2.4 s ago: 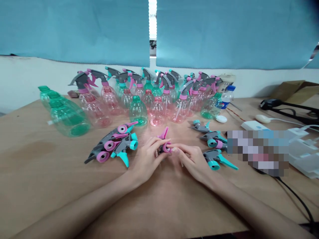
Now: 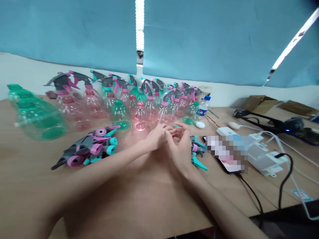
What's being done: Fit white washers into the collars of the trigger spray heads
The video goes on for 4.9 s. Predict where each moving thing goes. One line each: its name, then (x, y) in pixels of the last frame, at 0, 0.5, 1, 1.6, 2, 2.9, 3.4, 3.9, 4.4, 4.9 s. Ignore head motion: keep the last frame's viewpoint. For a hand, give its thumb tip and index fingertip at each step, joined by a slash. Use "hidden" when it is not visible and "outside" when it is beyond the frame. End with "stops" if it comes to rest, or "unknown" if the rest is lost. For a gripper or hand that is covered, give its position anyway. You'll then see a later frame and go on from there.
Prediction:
teal and grey spray head: hidden (183, 130) (155, 132) (149, 143) (152, 143) (142, 153) (143, 153) (142, 150) (141, 152) (141, 153)
teal and grey spray head: (195, 141) (195, 140) (161, 145) (153, 159) (152, 167) (182, 150) stops
right hand: (169, 133)/(175, 125) (159, 143)/(154, 131) (156, 142)/(158, 136) (148, 154)/(153, 147) (145, 166)/(155, 160) (150, 153)/(152, 154) (152, 148)/(153, 150) (149, 157)/(148, 152) (143, 161)/(144, 155) (144, 162)/(144, 156)

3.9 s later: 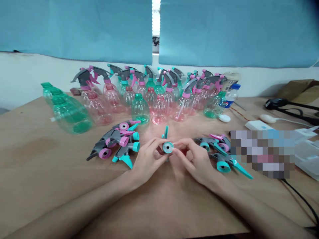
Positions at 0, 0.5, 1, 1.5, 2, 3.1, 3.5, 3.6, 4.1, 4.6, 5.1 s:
white ring washer: (168, 147) (167, 148) (168, 150) (169, 151) (171, 153) (172, 153) (172, 155) (173, 157) (173, 150) (182, 140) (179, 145)
left hand: (170, 153)/(171, 145) (168, 154)/(170, 146) (166, 154)/(172, 146) (165, 156)/(172, 149) (164, 157)/(174, 153) (168, 157)/(175, 151) (169, 156)/(175, 151) (169, 156)/(175, 152) (168, 152)/(172, 146) (168, 154)/(173, 145) (169, 155)/(174, 147)
right hand: (176, 151)/(174, 146) (169, 155)/(168, 149) (169, 156)/(168, 150) (169, 156)/(170, 150) (169, 158)/(171, 154) (172, 159)/(179, 157) (171, 159)/(173, 157) (170, 158)/(175, 159) (173, 153)/(174, 154) (181, 143)/(178, 136) (180, 147)/(176, 149)

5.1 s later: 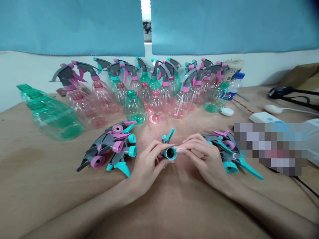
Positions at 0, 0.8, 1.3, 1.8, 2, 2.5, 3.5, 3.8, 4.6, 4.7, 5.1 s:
white ring washer: (180, 149) (174, 157) (174, 156) (173, 156) (172, 155) (173, 157) (174, 157) (173, 156) (172, 155) (171, 154) (169, 150)
right hand: (181, 151)/(177, 153) (178, 155)/(173, 155) (181, 155)/(181, 157) (180, 157)/(177, 156) (180, 157)/(174, 156) (180, 161)/(177, 159) (175, 160)/(172, 157) (177, 157)/(175, 157) (178, 158)/(172, 158) (178, 156)/(172, 157) (177, 159)/(170, 155)

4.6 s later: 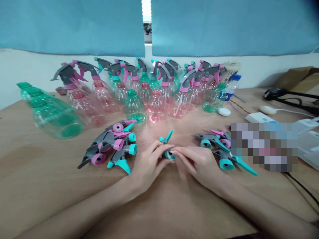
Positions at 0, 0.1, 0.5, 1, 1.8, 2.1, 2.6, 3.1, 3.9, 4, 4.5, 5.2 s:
teal and grey spray head: (168, 150) (167, 149) (164, 145) (130, 124) (144, 129) stops
teal and grey spray head: (207, 140) (207, 140) (207, 140) (207, 140) (207, 140) (207, 140) (207, 140) (201, 139) (176, 148) (173, 146) (163, 147) (166, 149)
white ring washer: (171, 153) (171, 152) (168, 148) (132, 128) (143, 133) stops
white ring washer: hidden hidden (206, 146) (206, 146) (206, 146) (206, 146) (206, 146) (201, 145) (180, 153) (176, 151) (167, 150) (170, 151)
left hand: (170, 158)/(174, 149) (169, 156)/(173, 148) (167, 153)/(171, 143) (128, 135)/(133, 122) (132, 162)/(130, 141) (133, 162)/(132, 146) (183, 148)/(193, 146) (197, 148)/(203, 144) (183, 160)/(184, 150) (178, 157)/(180, 146) (168, 155)/(171, 146) (172, 159)/(173, 147)
right hand: (178, 155)/(172, 155) (178, 153)/(172, 155) (177, 156)/(170, 153) (175, 158)/(174, 151) (172, 159)/(172, 162) (173, 157)/(173, 160) (219, 153)/(218, 135) (218, 155)/(216, 136) (206, 136)/(199, 133) (196, 136)/(191, 132) (177, 153)/(174, 148) (174, 161)/(171, 152)

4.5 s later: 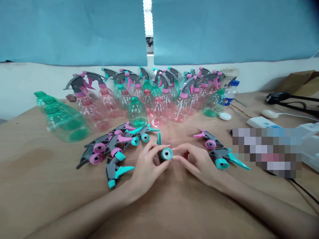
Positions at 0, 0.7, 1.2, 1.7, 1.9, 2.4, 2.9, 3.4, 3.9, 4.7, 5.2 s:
teal and grey spray head: (164, 151) (166, 153) (166, 153) (169, 155) (170, 155) (173, 158) (170, 155) (169, 155) (170, 155) (172, 156) (172, 156)
white ring washer: (167, 154) (170, 155) (169, 155) (172, 158) (173, 158) (175, 162) (177, 162) (177, 158) (179, 156) (176, 163) (176, 160)
left hand: (169, 159)/(171, 150) (172, 162)/(173, 151) (170, 161)/(175, 153) (175, 162)/(177, 154) (175, 162)/(177, 154) (174, 167)/(179, 161) (170, 163)/(177, 155) (174, 163)/(177, 154) (174, 164)/(178, 154) (177, 167)/(179, 156) (178, 168)/(180, 156)
right hand: (177, 157)/(174, 151) (174, 164)/(171, 156) (172, 163)/(169, 158) (174, 163)/(172, 157) (175, 165)/(172, 158) (172, 171)/(176, 163) (173, 171)/(180, 166) (177, 162)/(180, 161) (180, 158)/(177, 158) (185, 156)/(181, 156) (183, 158)/(180, 162)

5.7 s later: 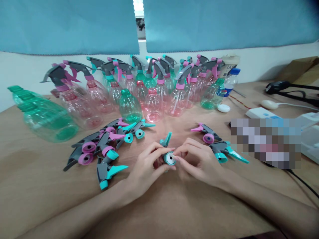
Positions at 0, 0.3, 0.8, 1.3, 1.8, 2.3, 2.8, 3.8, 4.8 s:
teal and grey spray head: (167, 154) (167, 154) (167, 156) (166, 155) (167, 154) (166, 153) (167, 155) (153, 152) (139, 153)
white ring washer: (170, 159) (170, 158) (171, 160) (170, 160) (170, 160) (169, 157) (170, 159) (155, 155) hidden
left hand: (173, 165)/(175, 153) (172, 164)/(176, 152) (172, 166)/(175, 155) (168, 163)/(173, 154) (168, 163)/(174, 156) (170, 163)/(172, 153) (173, 163)/(174, 155) (153, 161)/(157, 148) (149, 157)/(155, 151)
right hand: (177, 158)/(174, 158) (178, 161)/(173, 158) (178, 163)/(176, 161) (175, 163)/(174, 160) (173, 161)/(172, 160) (173, 166)/(175, 164) (172, 165)/(170, 159) (182, 160)/(179, 156) (173, 164)/(178, 167)

